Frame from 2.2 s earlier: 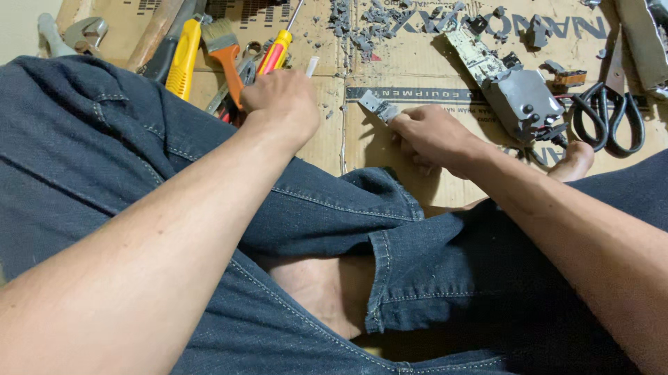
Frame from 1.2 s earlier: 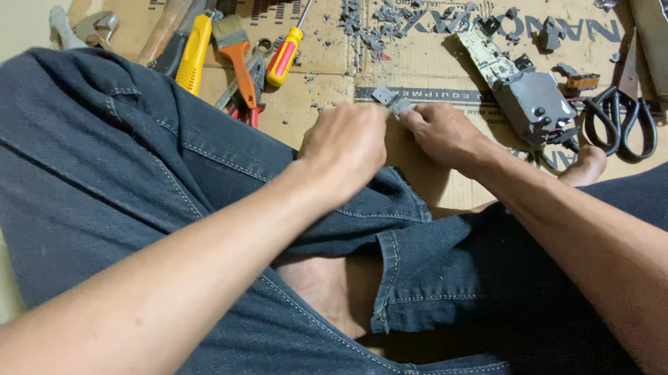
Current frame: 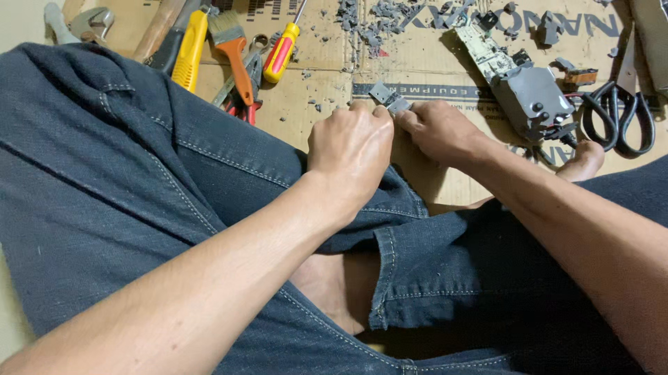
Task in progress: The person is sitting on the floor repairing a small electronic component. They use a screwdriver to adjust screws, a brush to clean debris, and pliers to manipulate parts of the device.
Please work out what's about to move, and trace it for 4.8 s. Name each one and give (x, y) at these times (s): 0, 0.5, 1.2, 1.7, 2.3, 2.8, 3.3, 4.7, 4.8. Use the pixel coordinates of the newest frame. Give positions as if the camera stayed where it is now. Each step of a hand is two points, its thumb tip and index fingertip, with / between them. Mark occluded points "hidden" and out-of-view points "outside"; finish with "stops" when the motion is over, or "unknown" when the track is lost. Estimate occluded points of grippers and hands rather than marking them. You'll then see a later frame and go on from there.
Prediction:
small grey metal heat sink piece: (392, 101) (395, 99) (399, 102) (393, 101) (395, 100) (397, 98) (398, 100) (409, 91) (405, 92)
left hand: (370, 129)/(369, 123) (376, 121)/(375, 117) (382, 117)/(388, 126) (368, 122)/(376, 148) (370, 117)/(386, 123) (375, 106)/(390, 120) (376, 111)/(390, 125) (350, 124)/(354, 136) (326, 116)/(348, 107)
right hand: (400, 115)/(409, 135) (401, 112)/(407, 138) (405, 115)/(410, 136) (403, 114)/(410, 138) (404, 112)/(409, 134) (404, 111)/(410, 134) (407, 111)/(412, 135) (413, 108)/(413, 126) (425, 109)/(429, 117)

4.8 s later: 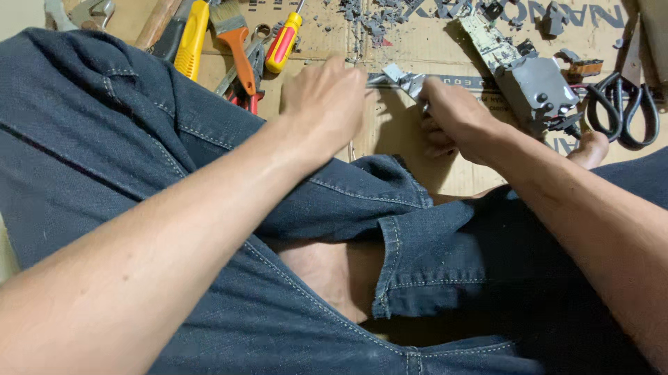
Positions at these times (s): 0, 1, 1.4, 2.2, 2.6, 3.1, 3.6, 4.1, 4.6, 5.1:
yellow-handled knife with hanging hole: hidden hidden (261, 97) (290, 95) (288, 97) (274, 95) (280, 93) (273, 87) (292, 97) (293, 101)
left hand: (327, 106)/(350, 98) (353, 151)/(349, 151) (364, 94)/(359, 92) (360, 78)/(362, 89) (349, 88)/(355, 107) (374, 93)/(369, 110) (369, 94)/(360, 103) (376, 105)/(368, 110) (357, 78)/(364, 90) (362, 90)/(366, 103)
right hand: (427, 99)/(432, 108) (437, 91)/(436, 116) (420, 97)/(421, 117) (420, 94)/(412, 118) (417, 95)/(419, 117) (415, 88)/(416, 113) (413, 87)/(412, 111) (407, 99)/(412, 127) stops

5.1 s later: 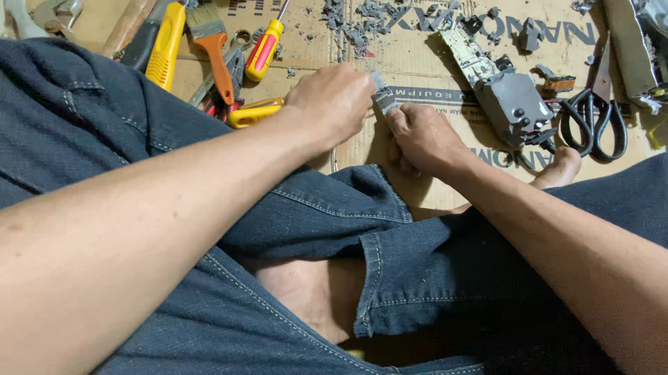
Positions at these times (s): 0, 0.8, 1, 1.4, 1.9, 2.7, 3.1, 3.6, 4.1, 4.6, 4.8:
small grey metal heat sink piece: (384, 98) (383, 96) (386, 96) (386, 96) (385, 99) (386, 98) (388, 99) (376, 116) (373, 129) (365, 127) (365, 127)
yellow-handled knife with hanging hole: (277, 110) (272, 107) (275, 109) (280, 104) (283, 103) (283, 105) (277, 108) (284, 88) (274, 88) (261, 97) (262, 96)
left hand: (347, 102)/(351, 114) (340, 101)/(340, 115) (341, 106)/(345, 119) (347, 96)/(357, 108) (352, 95)/(356, 109) (347, 100)/(348, 115) (345, 89)/(343, 103) (328, 78)/(327, 99) (349, 110)/(348, 114) (334, 114)/(335, 124) (337, 115)/(337, 123)
right hand: (392, 111)/(392, 140) (391, 109)/(394, 143) (394, 116)/(390, 142) (394, 114)/(391, 139) (391, 112)/(396, 135) (394, 112)/(397, 135) (392, 110)/(401, 139) (397, 124)/(414, 155) (386, 139)/(396, 125) (379, 138)/(391, 125) (380, 140)/(393, 128)

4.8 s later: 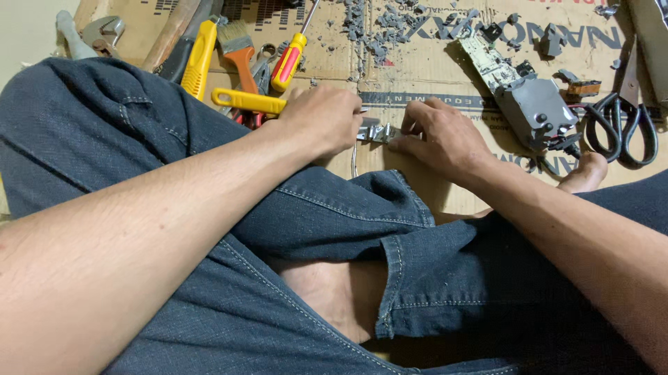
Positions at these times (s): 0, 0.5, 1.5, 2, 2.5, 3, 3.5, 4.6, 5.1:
small grey metal heat sink piece: (382, 133) (395, 118) (388, 109) (389, 107) (393, 105) (395, 105) (395, 106) (392, 110) (409, 93)
yellow-handled knife with hanging hole: (284, 105) (279, 96) (294, 116) (301, 117) (304, 118) (309, 117) (310, 125) (306, 120) (303, 115)
left hand: (355, 122)/(355, 129) (353, 102)/(363, 92) (360, 122)/(357, 120) (359, 123)/(359, 124) (365, 114)/(365, 125) (364, 119)/(365, 132) (370, 118)/(372, 129) (364, 113)/(368, 117) (363, 116)/(367, 116)
right hand: (397, 145)/(410, 133) (463, 102)/(458, 76) (403, 134)/(412, 121) (403, 129)/(413, 122) (406, 130)/(413, 124) (407, 128)/(414, 123) (406, 129)/(413, 124) (403, 123)/(411, 125) (421, 129)/(426, 103)

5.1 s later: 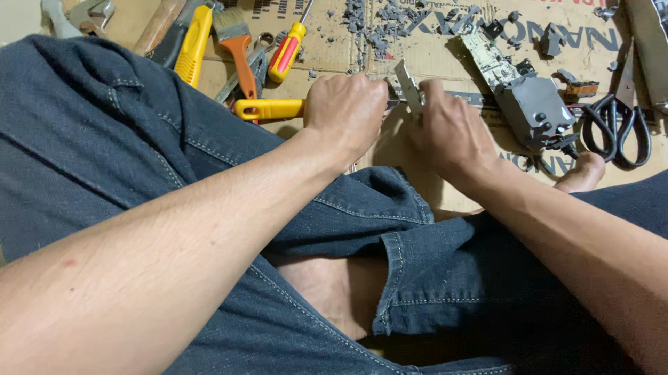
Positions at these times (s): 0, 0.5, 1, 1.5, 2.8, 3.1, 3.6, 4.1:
small grey metal heat sink piece: (409, 89) (407, 106) (405, 99) (403, 96) (404, 96) (404, 103) (406, 108) (407, 109)
yellow-handled knife with hanging hole: (301, 107) (308, 108) (309, 109) (312, 111) (304, 108) (304, 94) (301, 106) (311, 78)
left hand: (362, 110)/(366, 111) (371, 95)/(375, 97) (372, 94)/(377, 99) (379, 94)/(382, 99) (395, 104)/(380, 100) (371, 88)/(374, 97) (389, 111)/(375, 101) (380, 94)/(366, 105)
right hand: (421, 126)/(425, 99) (413, 118)/(430, 129) (408, 115)/(423, 131) (409, 119)/(427, 131) (404, 114)/(424, 123) (406, 111)/(423, 129) (411, 121)/(423, 121) (409, 119)/(424, 120)

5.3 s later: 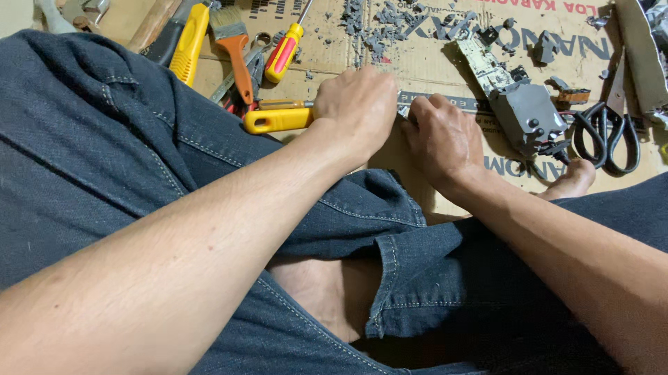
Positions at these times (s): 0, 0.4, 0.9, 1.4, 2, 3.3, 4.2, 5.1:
yellow-handled knife with hanging hole: (308, 118) (324, 117) (311, 122) (314, 94) (332, 108) hidden hidden (298, 58)
left hand: (376, 101)/(379, 107) (398, 100)/(385, 115) (375, 95)/(372, 113) (379, 91)/(382, 103) (403, 111)/(385, 120) (400, 123)/(392, 110) (372, 113)/(368, 120) (380, 101)/(378, 98)
right hand: (404, 120)/(420, 125) (416, 118)/(420, 123) (406, 120)/(420, 125) (406, 123)/(421, 126) (421, 113)/(424, 122) (413, 113)/(422, 125) (408, 121)/(416, 119) (403, 126)/(415, 129)

